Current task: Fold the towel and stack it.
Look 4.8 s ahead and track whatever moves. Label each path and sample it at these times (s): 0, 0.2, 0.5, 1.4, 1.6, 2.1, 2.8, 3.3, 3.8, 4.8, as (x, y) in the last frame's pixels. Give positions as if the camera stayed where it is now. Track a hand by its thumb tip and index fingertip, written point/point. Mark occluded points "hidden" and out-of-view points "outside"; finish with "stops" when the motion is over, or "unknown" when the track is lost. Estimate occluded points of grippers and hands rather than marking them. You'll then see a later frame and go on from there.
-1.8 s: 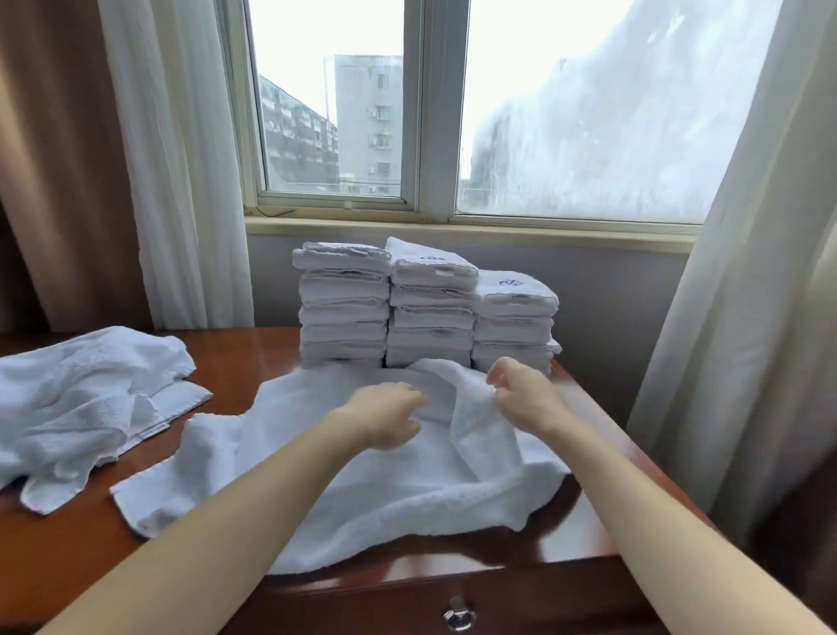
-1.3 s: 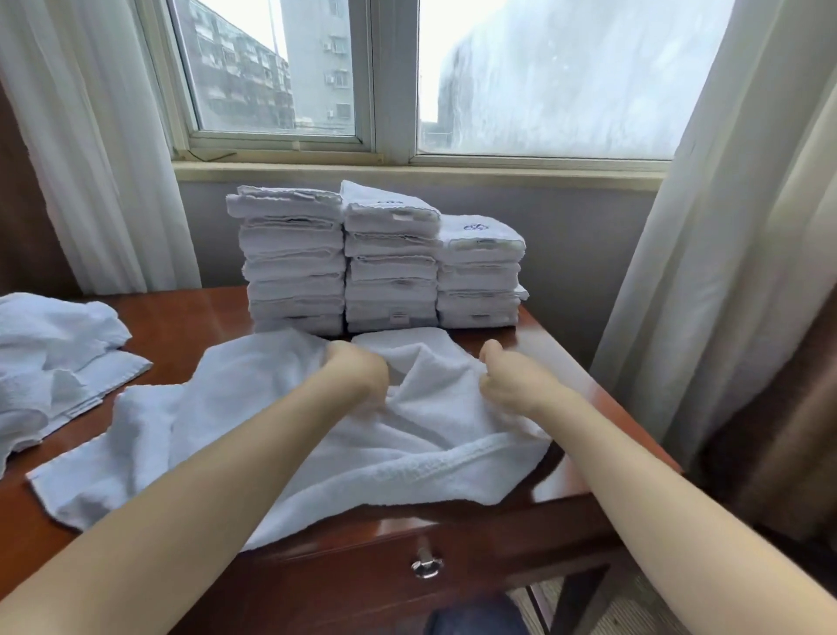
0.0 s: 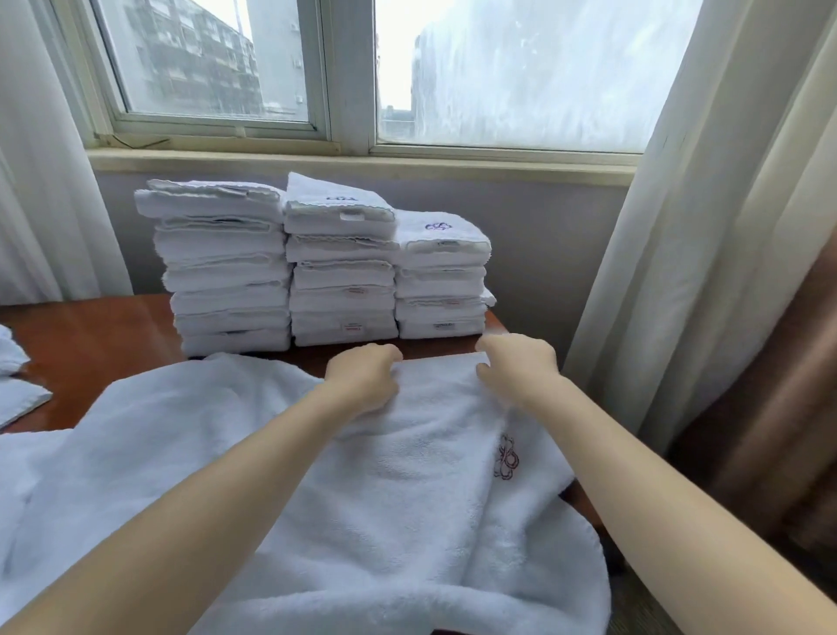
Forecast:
white towel with red flower logo: (327, 504) (323, 499) (328, 489) (337, 463) (346, 461) (342, 473) (344, 480) (318, 474) (334, 490) (318, 449)
left hand: (395, 376)/(400, 350) (394, 388)/(390, 357) (383, 389)/(375, 376) (394, 337)/(392, 333) (411, 343)/(404, 336) (427, 404)/(407, 386) (442, 389)/(449, 370) (460, 398)/(461, 373) (306, 370)/(322, 359) (153, 399)/(148, 407)
right hand: (489, 361)/(487, 360) (475, 368)/(452, 340) (483, 381)/(475, 371) (520, 335)/(497, 328) (541, 336)/(519, 335) (545, 361)/(531, 362) (481, 387)/(474, 371) (485, 398)/(486, 369) (357, 376)/(357, 343) (190, 372)/(200, 397)

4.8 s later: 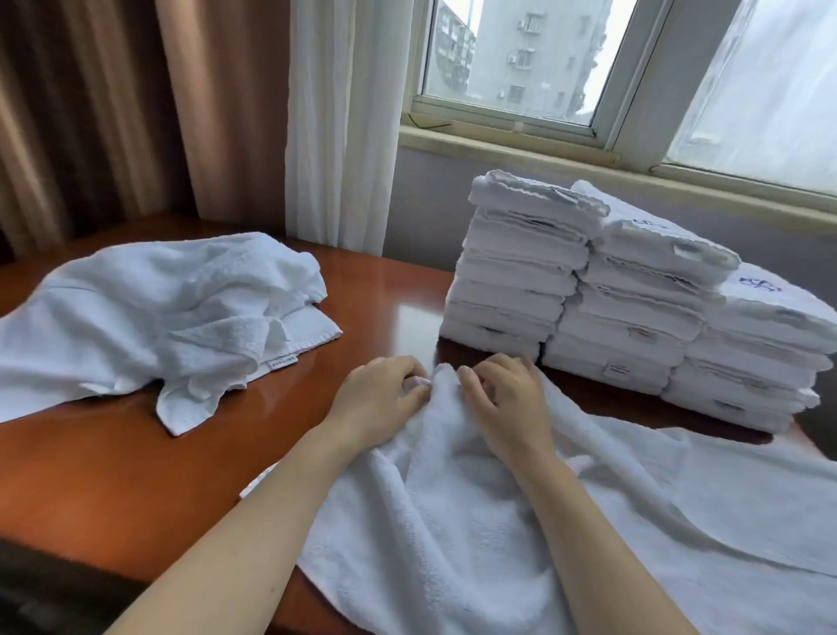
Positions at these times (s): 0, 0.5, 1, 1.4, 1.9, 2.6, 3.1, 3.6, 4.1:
white towel with red flower logo: (588, 511) (590, 510) (616, 541) (632, 557) (619, 531) (609, 555) (559, 520) (538, 520) (565, 549)
left hand: (430, 379)/(425, 385) (365, 320)/(368, 320) (399, 379)/(369, 401) (382, 392)/(388, 351) (362, 287)/(371, 282) (358, 395)/(369, 387) (355, 329)/(365, 328) (462, 432)/(454, 398) (463, 407)/(463, 423)
right hand: (467, 367)/(473, 396) (460, 381)/(461, 365) (476, 361)/(486, 402) (453, 415)/(468, 414) (504, 322)/(482, 299) (456, 411)/(444, 414) (482, 387)/(465, 372) (499, 436)/(501, 409) (564, 456)/(553, 455)

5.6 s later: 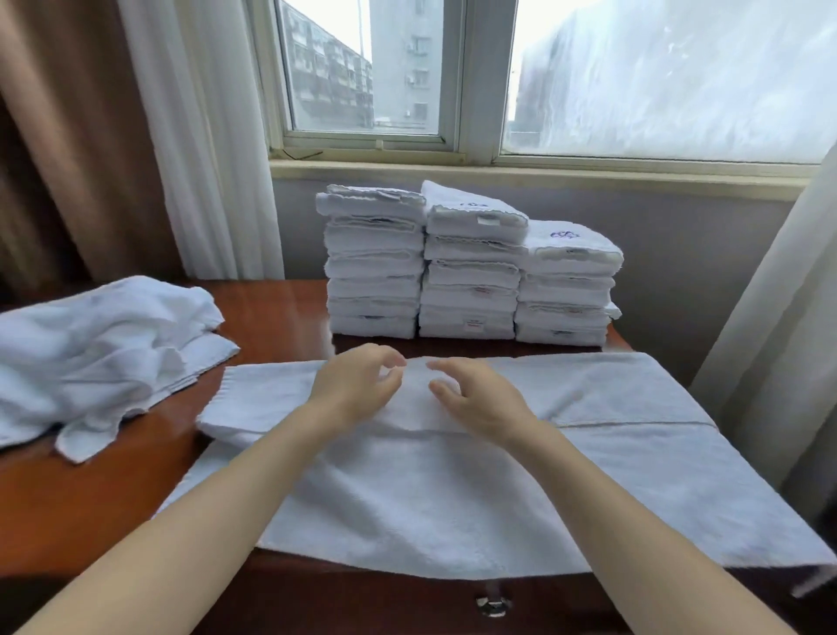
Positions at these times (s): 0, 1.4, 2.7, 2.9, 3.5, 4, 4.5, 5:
white towel with red flower logo: (464, 465) (428, 421) (420, 446) (427, 437) (442, 446) (432, 447) (415, 479) (436, 496)
left hand: (400, 366)/(405, 361) (217, 388)/(218, 366) (210, 377)/(213, 362) (226, 369)/(225, 346) (262, 359)/(273, 345) (258, 426)/(270, 394) (219, 631)/(244, 515) (175, 559)/(185, 547)
right hand: (433, 378)/(427, 357) (265, 358)/(251, 341) (242, 389)/(225, 392) (291, 378)/(280, 361) (291, 382)/(304, 356) (294, 421)/(303, 388) (275, 524)/(265, 498) (282, 590)/(258, 530)

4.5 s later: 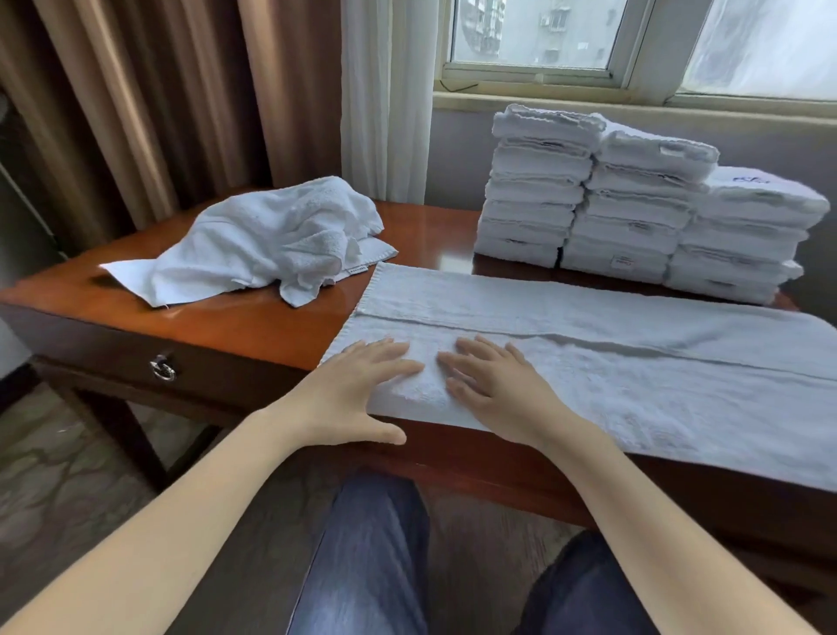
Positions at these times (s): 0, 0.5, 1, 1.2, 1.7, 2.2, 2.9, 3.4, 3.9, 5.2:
white towel with red flower logo: (575, 367) (600, 379) (633, 346) (630, 329) (607, 322) (603, 329) (568, 340) (558, 339) (579, 336) (568, 339)
left hand: (408, 434)/(426, 364) (384, 376)/(392, 369) (386, 257)/(391, 259) (393, 238)/(397, 244) (406, 260)/(428, 249) (457, 296)/(450, 274) (560, 314)/(580, 286) (673, 324)/(683, 322) (660, 302)/(667, 303) (562, 307)/(570, 298)
right hand: (450, 375)/(438, 358) (456, 420)/(440, 374) (535, 293)/(525, 289) (548, 257)/(540, 259) (542, 279)/(531, 280) (532, 282)/(516, 283) (616, 327)/(596, 306) (762, 371)/(743, 345) outside (633, 321)/(638, 302)

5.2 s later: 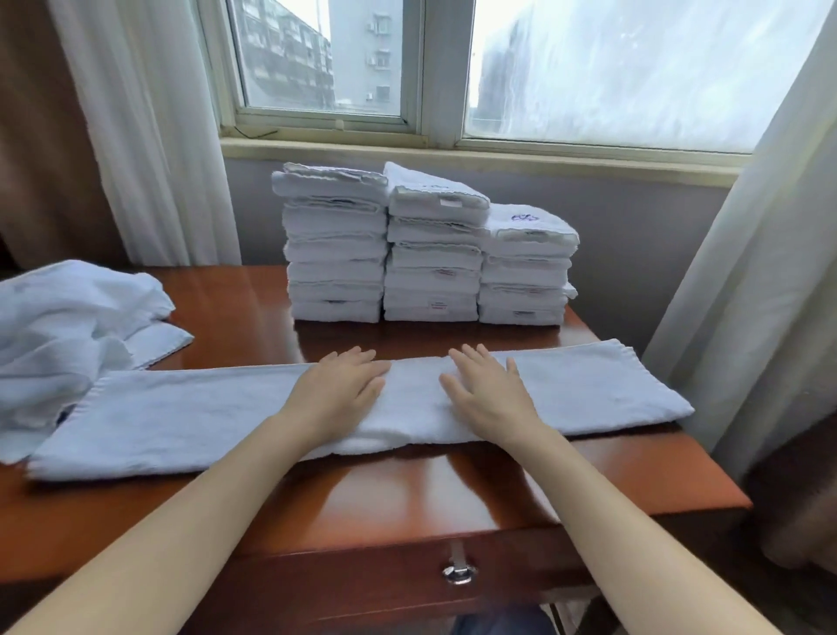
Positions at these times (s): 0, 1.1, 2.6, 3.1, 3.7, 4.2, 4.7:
white towel with red flower logo: (392, 403) (405, 405) (417, 410) (478, 397) (479, 398) (379, 390) (359, 395)
left hand: (377, 373)/(389, 357) (146, 410)/(152, 389) (332, 335)/(341, 301) (388, 325)/(400, 332) (374, 385)/(367, 350) (264, 388)/(264, 353) (334, 377)/(327, 351)
right hand: (446, 372)/(451, 347) (232, 404)/(243, 373) (344, 290)/(318, 307) (416, 350)/(448, 326) (398, 397)/(406, 359) (287, 398)/(304, 360) (386, 385)/(392, 366)

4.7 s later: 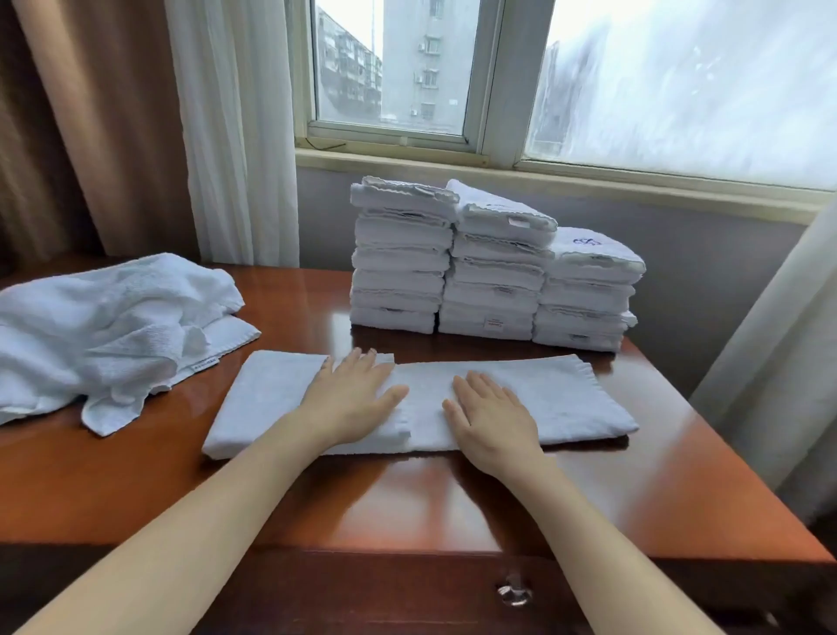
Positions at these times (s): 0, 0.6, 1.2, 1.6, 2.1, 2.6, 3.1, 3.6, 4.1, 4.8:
white towel with red flower logo: (421, 403) (412, 410) (415, 407) (400, 396) (345, 406) (355, 403) (315, 388) (328, 403) (337, 408) (442, 440)
left hand: (400, 384)/(392, 357) (546, 414)/(542, 383) (545, 320)/(562, 339) (438, 322)/(445, 318) (290, 323)/(293, 321) (336, 381)/(302, 394) (265, 312)/(259, 315) (304, 345)/(323, 328) (328, 375)/(327, 347) (401, 432)/(409, 381)
right hand: (450, 396)/(453, 378) (583, 409)/(601, 385) (567, 374)/(607, 313) (449, 355)/(484, 267) (361, 359)/(346, 290) (362, 377)/(359, 317) (354, 355)/(349, 332) (346, 382)/(359, 355) (391, 371)/(386, 361) (494, 417)/(489, 385)

